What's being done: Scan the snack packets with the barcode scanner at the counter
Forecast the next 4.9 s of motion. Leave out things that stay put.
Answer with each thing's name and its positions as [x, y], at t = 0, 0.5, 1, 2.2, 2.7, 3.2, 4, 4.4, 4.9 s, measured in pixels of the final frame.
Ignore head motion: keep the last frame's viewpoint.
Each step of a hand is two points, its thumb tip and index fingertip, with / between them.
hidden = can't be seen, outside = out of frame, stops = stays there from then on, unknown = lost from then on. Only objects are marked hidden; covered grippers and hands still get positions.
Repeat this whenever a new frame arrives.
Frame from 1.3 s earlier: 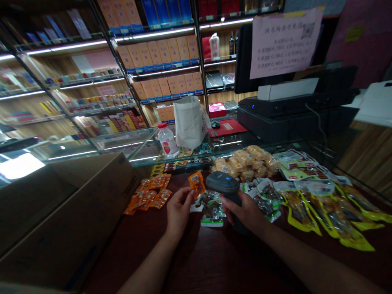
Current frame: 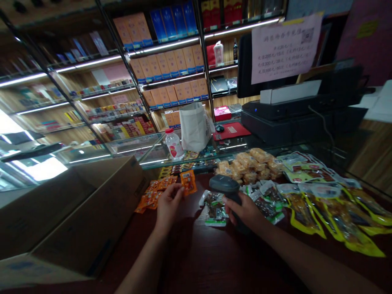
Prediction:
handheld barcode scanner: [229, 194] [231, 191] [232, 190] [234, 186] [233, 187] [235, 186] [239, 185] [231, 190] [236, 187]
small orange snack packet: [189, 182] [149, 196] hidden hidden hidden hidden hidden hidden hidden
green and white snack packet: [214, 207] [214, 207] [214, 207] [218, 194] [215, 197] [212, 197] [213, 200] [213, 217] [212, 198]
left hand: [184, 188]/[184, 189] [157, 199]/[154, 201] [155, 195]/[150, 197] [207, 204]/[209, 205] [210, 205]/[202, 189] [204, 200]/[203, 202] [214, 211]/[217, 201] [210, 204]/[215, 203] [205, 196]/[202, 199]
right hand: [221, 197]/[226, 208] [223, 194]/[228, 204] [224, 193]/[229, 201] [224, 191]/[227, 192] [223, 199]/[228, 197] [224, 194]/[229, 192] [227, 192]/[230, 189] [221, 201]/[225, 196] [224, 193]/[228, 191]

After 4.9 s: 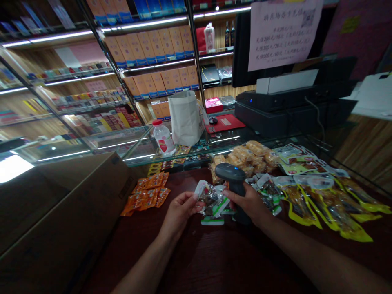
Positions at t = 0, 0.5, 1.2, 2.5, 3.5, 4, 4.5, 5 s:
handheld barcode scanner: [235, 184] [239, 181] [227, 192] [231, 189] [235, 181] [234, 181] [232, 183] [236, 180]
green and white snack packet: [211, 199] [205, 190] [192, 180] [174, 180] stops
green and white snack packet: [213, 218] [213, 218] [213, 218] [213, 218] [217, 204] [213, 200] [209, 199] [214, 200]
left hand: [202, 197]/[199, 199] [200, 197]/[194, 199] [189, 191]/[186, 193] [172, 174]/[173, 174] [219, 207]/[211, 198] [211, 205]/[209, 199] [205, 200]/[206, 192] [208, 205]/[207, 207]
right hand: [222, 192]/[226, 189] [227, 185]/[230, 183] [219, 201]/[222, 202] [223, 193]/[226, 199] [225, 187]/[228, 185] [223, 193]/[228, 188] [224, 197]/[225, 190] [226, 189]/[229, 184]

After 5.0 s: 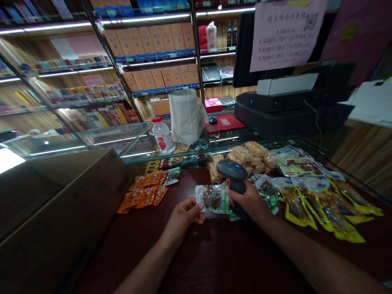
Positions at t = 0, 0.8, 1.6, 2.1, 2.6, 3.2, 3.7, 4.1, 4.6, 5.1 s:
handheld barcode scanner: [235, 180] [223, 193] [225, 190] [227, 189] [229, 186] [235, 181] [233, 180] [228, 183] [225, 188] [228, 185]
green and white snack packet: [213, 199] [189, 180] [182, 180] [185, 175] stops
green and white snack packet: hidden [220, 205] [220, 205] [220, 205] [220, 205] [221, 200] [206, 199] [210, 206] [202, 198] [206, 206]
left hand: [206, 204]/[205, 206] [187, 190]/[185, 191] [182, 192]/[180, 191] [189, 174]/[191, 174] [190, 178]/[191, 177] [217, 200]/[212, 202] [202, 203]/[194, 204] [204, 209]/[199, 205] [205, 210]/[200, 197] [195, 199]/[193, 206]
right hand: [225, 189]/[227, 183] [216, 200]/[220, 202] [219, 192]/[223, 201] [220, 190]/[223, 202] [223, 188]/[225, 198] [229, 180]/[229, 192] [223, 185]/[226, 184] [219, 196]/[223, 189] [215, 207]/[220, 199] [221, 200]/[223, 193]

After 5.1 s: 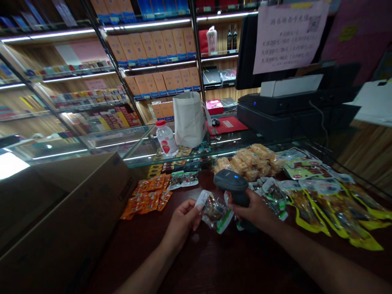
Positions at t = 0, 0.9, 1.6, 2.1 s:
handheld barcode scanner: [235, 189] [237, 186] [230, 197] [232, 195]
green and white snack packet: [214, 212] [197, 187] [196, 188] [185, 184]
left hand: [203, 204]/[200, 211] [195, 199]/[191, 201] [194, 197]/[191, 201] [184, 195]/[180, 195]
right hand: [229, 205]/[230, 198] [230, 192]/[231, 194] [224, 203]/[229, 212] [226, 199]/[231, 209]

